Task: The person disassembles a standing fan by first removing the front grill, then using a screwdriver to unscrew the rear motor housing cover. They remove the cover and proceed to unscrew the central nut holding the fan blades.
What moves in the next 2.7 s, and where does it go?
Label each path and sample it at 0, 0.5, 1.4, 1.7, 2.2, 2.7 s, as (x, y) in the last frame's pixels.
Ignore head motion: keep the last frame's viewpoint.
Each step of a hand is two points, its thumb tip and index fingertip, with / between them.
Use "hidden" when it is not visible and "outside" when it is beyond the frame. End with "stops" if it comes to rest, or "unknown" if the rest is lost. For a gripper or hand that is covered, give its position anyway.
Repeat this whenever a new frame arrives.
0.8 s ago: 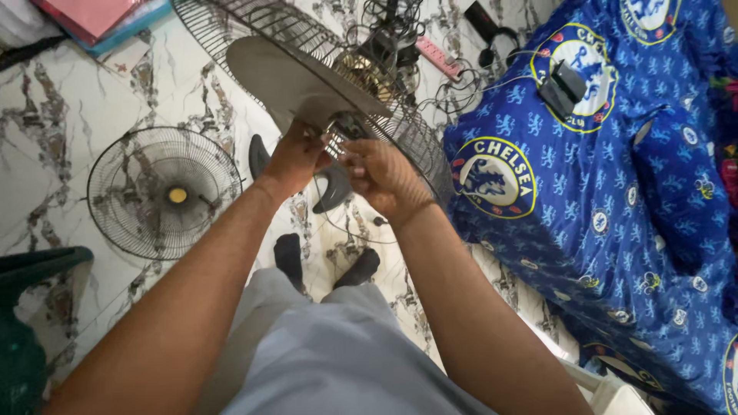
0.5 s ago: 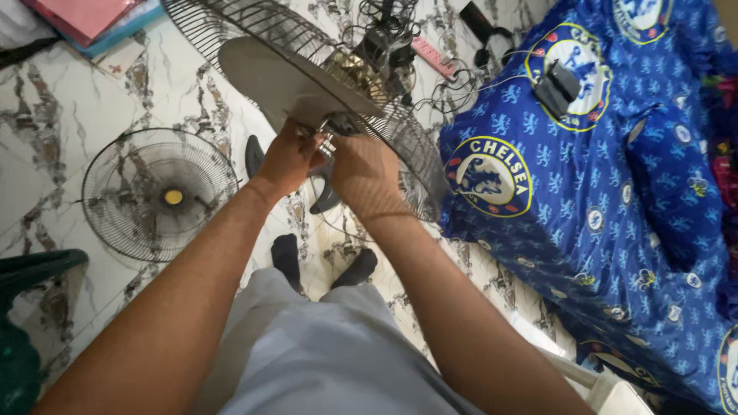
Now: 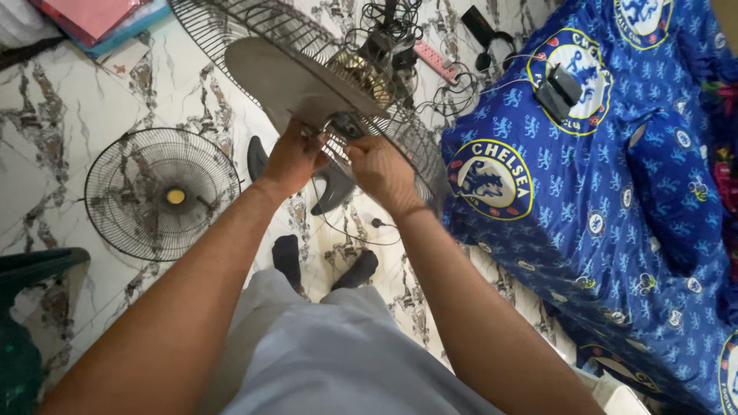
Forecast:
slim metal screwdriver: (338, 149) (339, 157) (351, 180) (345, 202) (430, 168) (448, 148)
grey fan blade assembly: (332, 113) (334, 114) (333, 115) (335, 112) (366, 124) (366, 124)
left hand: (325, 138)/(315, 122) (330, 134)/(321, 136) (336, 154)/(325, 145) (339, 167)/(329, 127) (259, 136)/(257, 119) (317, 33)/(292, 3)
right hand: (348, 148)/(349, 153) (346, 164)/(354, 166) (351, 199)/(357, 193) (344, 216)/(351, 211) (418, 177)/(424, 187) (443, 159)/(451, 132)

